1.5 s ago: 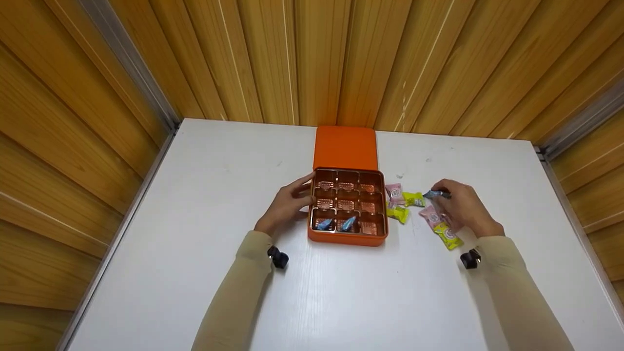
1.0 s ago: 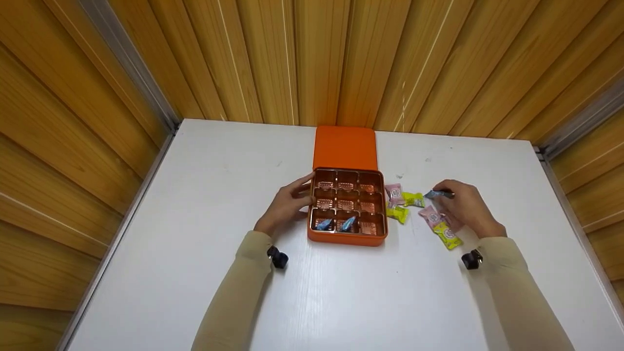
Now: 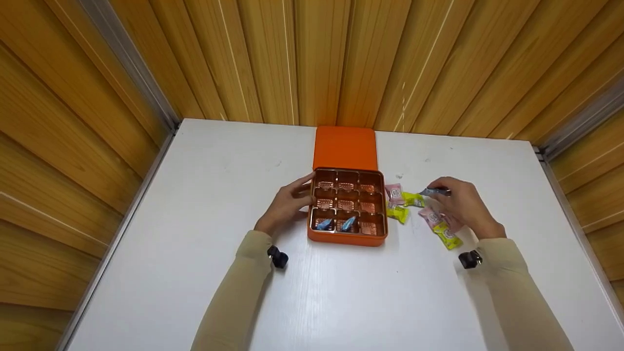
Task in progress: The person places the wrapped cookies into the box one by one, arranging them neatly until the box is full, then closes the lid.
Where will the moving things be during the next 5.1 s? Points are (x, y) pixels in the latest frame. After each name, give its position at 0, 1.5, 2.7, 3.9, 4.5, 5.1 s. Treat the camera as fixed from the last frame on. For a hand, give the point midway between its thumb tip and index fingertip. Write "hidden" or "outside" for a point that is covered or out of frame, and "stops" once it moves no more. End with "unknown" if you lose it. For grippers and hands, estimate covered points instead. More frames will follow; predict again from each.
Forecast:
blue wrapped cookie: (433, 192) (411, 194) (386, 208) (373, 225) stops
right hand: (436, 196) (415, 200) (391, 215) (378, 230) stops

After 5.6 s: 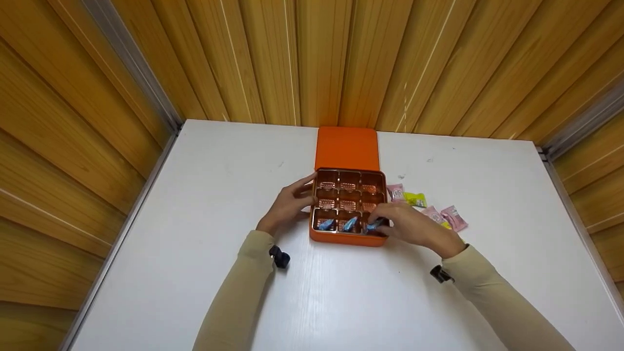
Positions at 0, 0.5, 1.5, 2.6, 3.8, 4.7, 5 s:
right hand: (378, 232) (378, 232) (385, 222) (400, 212) (403, 214) stops

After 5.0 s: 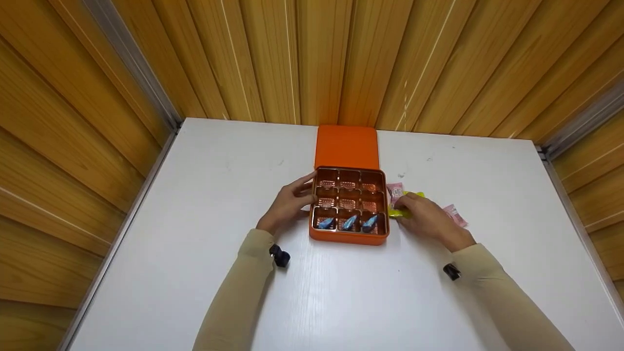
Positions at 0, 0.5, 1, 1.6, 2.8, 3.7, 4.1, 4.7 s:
yellow wrapped cookie: (399, 213) (401, 212) (401, 211) (401, 210) (399, 200) (380, 196) (369, 195) (354, 192)
right hand: (401, 216) (404, 215) (404, 216) (407, 214) (408, 202) (388, 200) (378, 198) (363, 195)

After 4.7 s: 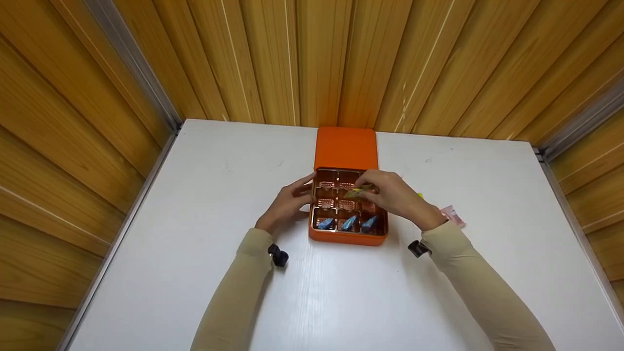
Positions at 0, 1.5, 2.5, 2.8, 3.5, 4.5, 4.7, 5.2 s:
yellow wrapped cookie: (354, 193) (331, 195) (326, 200) stops
right hand: (362, 196) (336, 196) (330, 202) (330, 202) (331, 201) (346, 198) (352, 196) (372, 194)

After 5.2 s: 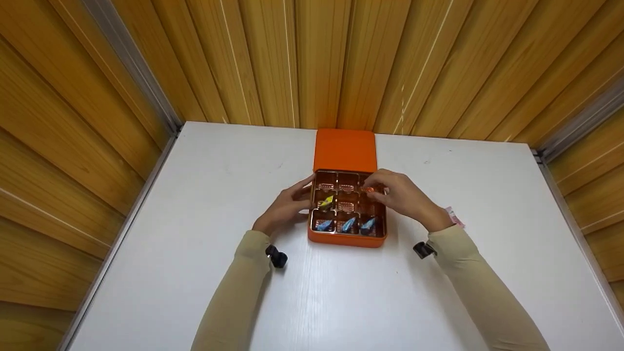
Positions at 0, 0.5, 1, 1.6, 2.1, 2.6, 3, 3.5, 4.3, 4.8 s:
right hand: (371, 196) (394, 196) (406, 198) (416, 198) stops

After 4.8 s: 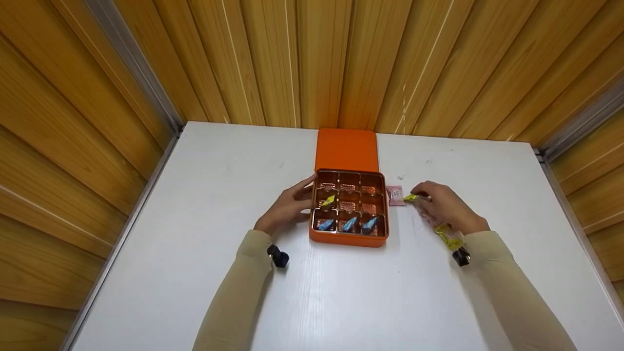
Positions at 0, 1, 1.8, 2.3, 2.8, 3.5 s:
yellow wrapped cookie: (413, 198) (414, 198) (413, 194) (411, 191) (406, 187) (394, 187)
right hand: (419, 201) (419, 200) (420, 197) (417, 195) (412, 191) (400, 190)

